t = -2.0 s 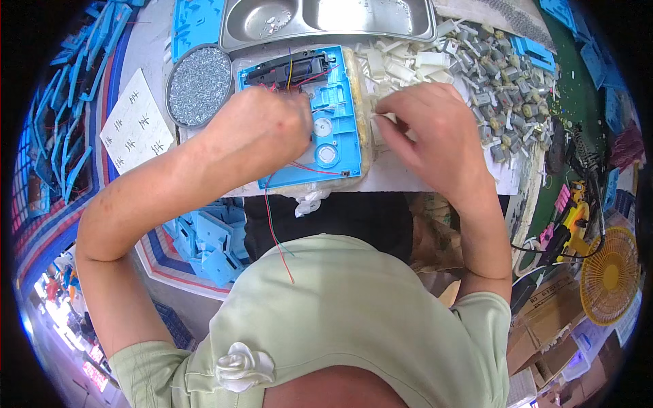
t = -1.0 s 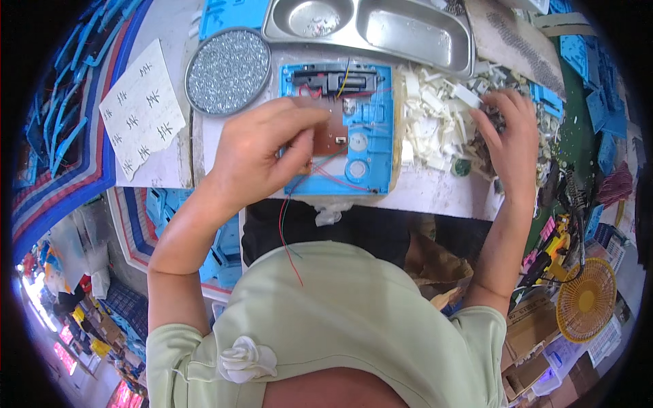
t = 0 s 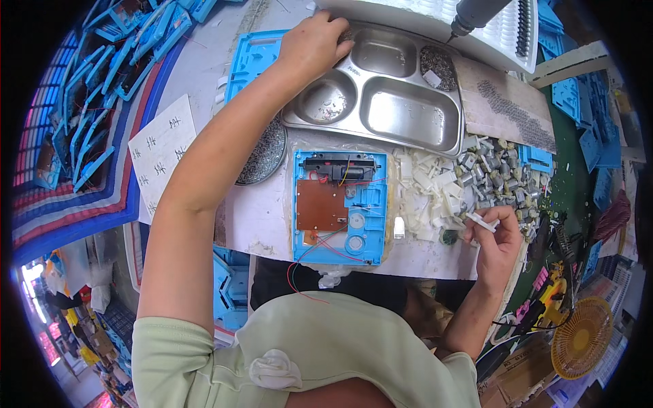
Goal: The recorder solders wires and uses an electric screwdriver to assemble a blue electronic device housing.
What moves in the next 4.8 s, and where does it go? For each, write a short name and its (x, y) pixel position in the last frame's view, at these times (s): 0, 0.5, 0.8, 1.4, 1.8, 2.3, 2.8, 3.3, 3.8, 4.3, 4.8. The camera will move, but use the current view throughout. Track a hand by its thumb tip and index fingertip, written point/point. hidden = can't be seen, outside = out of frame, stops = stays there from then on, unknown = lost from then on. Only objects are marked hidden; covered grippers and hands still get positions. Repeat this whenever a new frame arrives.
white plastic latch piece: (482, 222) (487, 230) (482, 230) (476, 228) (477, 229) (470, 228) (459, 227) (397, 250) (396, 261) (383, 230) (373, 220)
tangled clump of metal springs: (328, 42) (320, 39) (310, 19) (370, 44) (364, 28) (378, 56) stops
small metal spring: hidden hidden hidden hidden hidden hidden hidden (363, 240) (373, 262) (366, 223) (356, 218)
left hand: (347, 43)/(341, 29) (316, 39)/(312, 24) (291, 17)/(285, 7) (359, 40)/(361, 28) (352, 24)/(355, 19) (369, 96)/(376, 89) (325, 96)/(330, 88) (348, 239)/(363, 236) (355, 230)/(356, 224) (340, 207)/(340, 200) (344, 209)/(342, 203)
right hand: (479, 222)/(486, 221) (483, 229)/(490, 228) (479, 230)/(486, 229) (472, 228)/(478, 227) (472, 229)/(479, 225) (467, 228)/(474, 225) (457, 228)/(462, 224) (397, 261)/(405, 241) (398, 273)/(394, 247) (401, 240)/(398, 226) (393, 230)/(386, 217)

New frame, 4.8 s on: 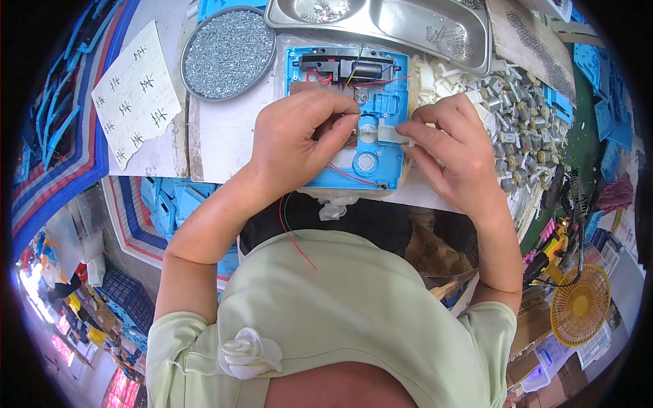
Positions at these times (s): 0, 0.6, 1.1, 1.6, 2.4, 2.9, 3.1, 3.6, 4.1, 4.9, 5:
white plastic latch piece: (392, 135) (374, 136) (383, 137) stops
small silver motor: hidden hidden hidden hidden hidden hidden hidden hidden (503, 116) (520, 137) (522, 138)
left hand: (352, 121)/(350, 112) (354, 123)/(353, 115) (350, 129)/(350, 123) (349, 133)/(347, 126) (303, 120)/(308, 98) (273, 130)/(275, 110) (233, 116)/(232, 94) (325, 31)/(332, 25) (483, 103)/(478, 90) (518, 94)/(518, 84) (512, 59)/(512, 51)
right hand: (412, 150)/(407, 132) (396, 151)/(391, 133) (525, 11)/outside unknown

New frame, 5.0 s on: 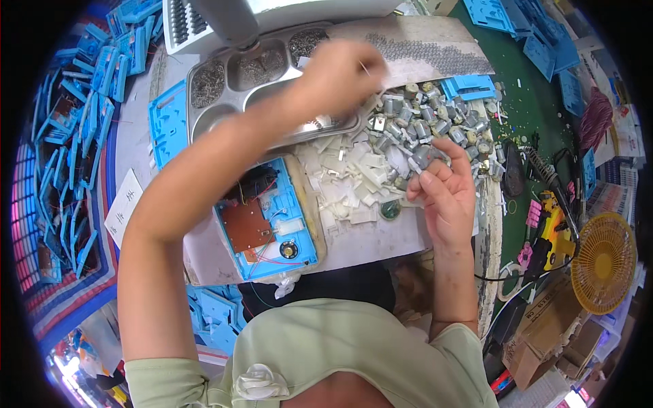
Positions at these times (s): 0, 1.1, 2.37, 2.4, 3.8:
small silver motor: (422, 158) (407, 205) (315, 253) (315, 253) (347, 200)
left hand: (382, 88)/(381, 79) (390, 95)/(387, 92) (301, 266)/(292, 249) (299, 265)/(290, 250) (284, 224)/(282, 209)
right hand: (423, 175)/(428, 144) (411, 219)/(406, 196) (317, 264)/(314, 224) (316, 263)/(313, 221) (346, 220)/(343, 195)

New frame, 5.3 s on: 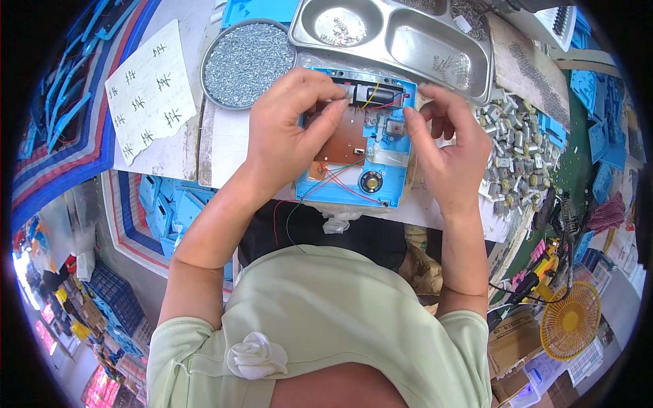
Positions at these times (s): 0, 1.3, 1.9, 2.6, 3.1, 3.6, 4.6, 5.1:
black-handled soldering iron: (569, 242) (569, 242) (569, 242) (570, 248) (514, 237) (463, 193) (473, 195) (470, 185)
thin yellow wire: (370, 97) (367, 120) (391, 122) (397, 130) (396, 133) (395, 135) hidden hidden
left hand: (340, 105)/(343, 94) (346, 104)/(340, 99) (381, 122)/(390, 112) (382, 132)/(388, 126) (378, 136)/(384, 128) (376, 139)/(383, 131) (374, 132)/(388, 125) (376, 127)/(394, 122)
right hand: (408, 116)/(414, 107) (386, 129)/(390, 122) (403, 132)/(406, 123) (571, 261)/(572, 252) (515, 264)/(520, 243) (437, 219)/(448, 203) (445, 219)/(457, 204) (442, 213)/(454, 196)

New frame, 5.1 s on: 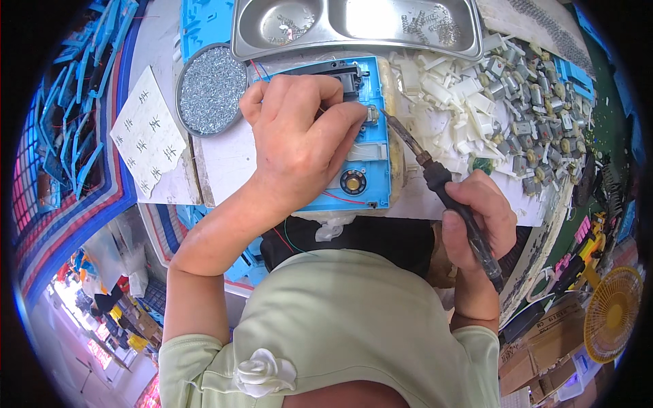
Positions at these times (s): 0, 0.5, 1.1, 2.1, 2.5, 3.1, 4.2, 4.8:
black-handled soldering iron: (439, 178) (434, 175) (426, 174) (477, 181) (395, 97) (189, 65) (361, 77) (350, 166)
thin red wire: (256, 69) (256, 69) (256, 69) (270, 111) (315, 97) (312, 100) (324, 106) (315, 102)
left hand: (347, 119)/(359, 109) (350, 117)/(360, 107) (350, 117)/(360, 107) (259, 121)/(256, 102) (311, 105)/(313, 95) (311, 111)/(312, 101) (317, 116)/(312, 112) (314, 110)/(307, 111)
right hand: (441, 207)/(452, 185) (436, 203)/(445, 183) (431, 201)/(440, 181) (479, 205)/(493, 181) (420, 167)/(445, 105) (326, 99)/(316, 40) (392, 132)/(418, 88) (390, 181)/(396, 159)

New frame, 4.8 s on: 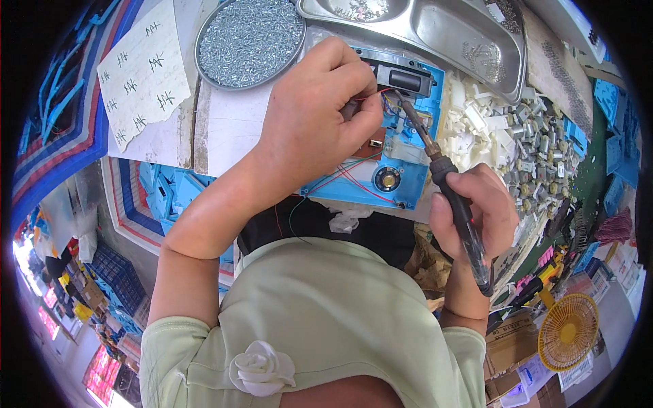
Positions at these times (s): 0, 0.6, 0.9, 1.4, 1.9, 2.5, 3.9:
black-handled soldering iron: (445, 173) (440, 168) (446, 170) (442, 161) (442, 161) (471, 184) (445, 89)
left hand: (371, 98)/(365, 96) (371, 95)/(365, 95) (369, 94)/(364, 96) (372, 96)/(366, 93) (373, 96)/(366, 92) (371, 93)/(366, 90) (390, 134)/(391, 124)
right hand: (432, 188)/(455, 172) (430, 183)/(441, 173) (437, 185)/(452, 169) (434, 177)/(448, 159) (435, 178)/(450, 158) (458, 198)/(481, 182) (419, 131)/(446, 86)

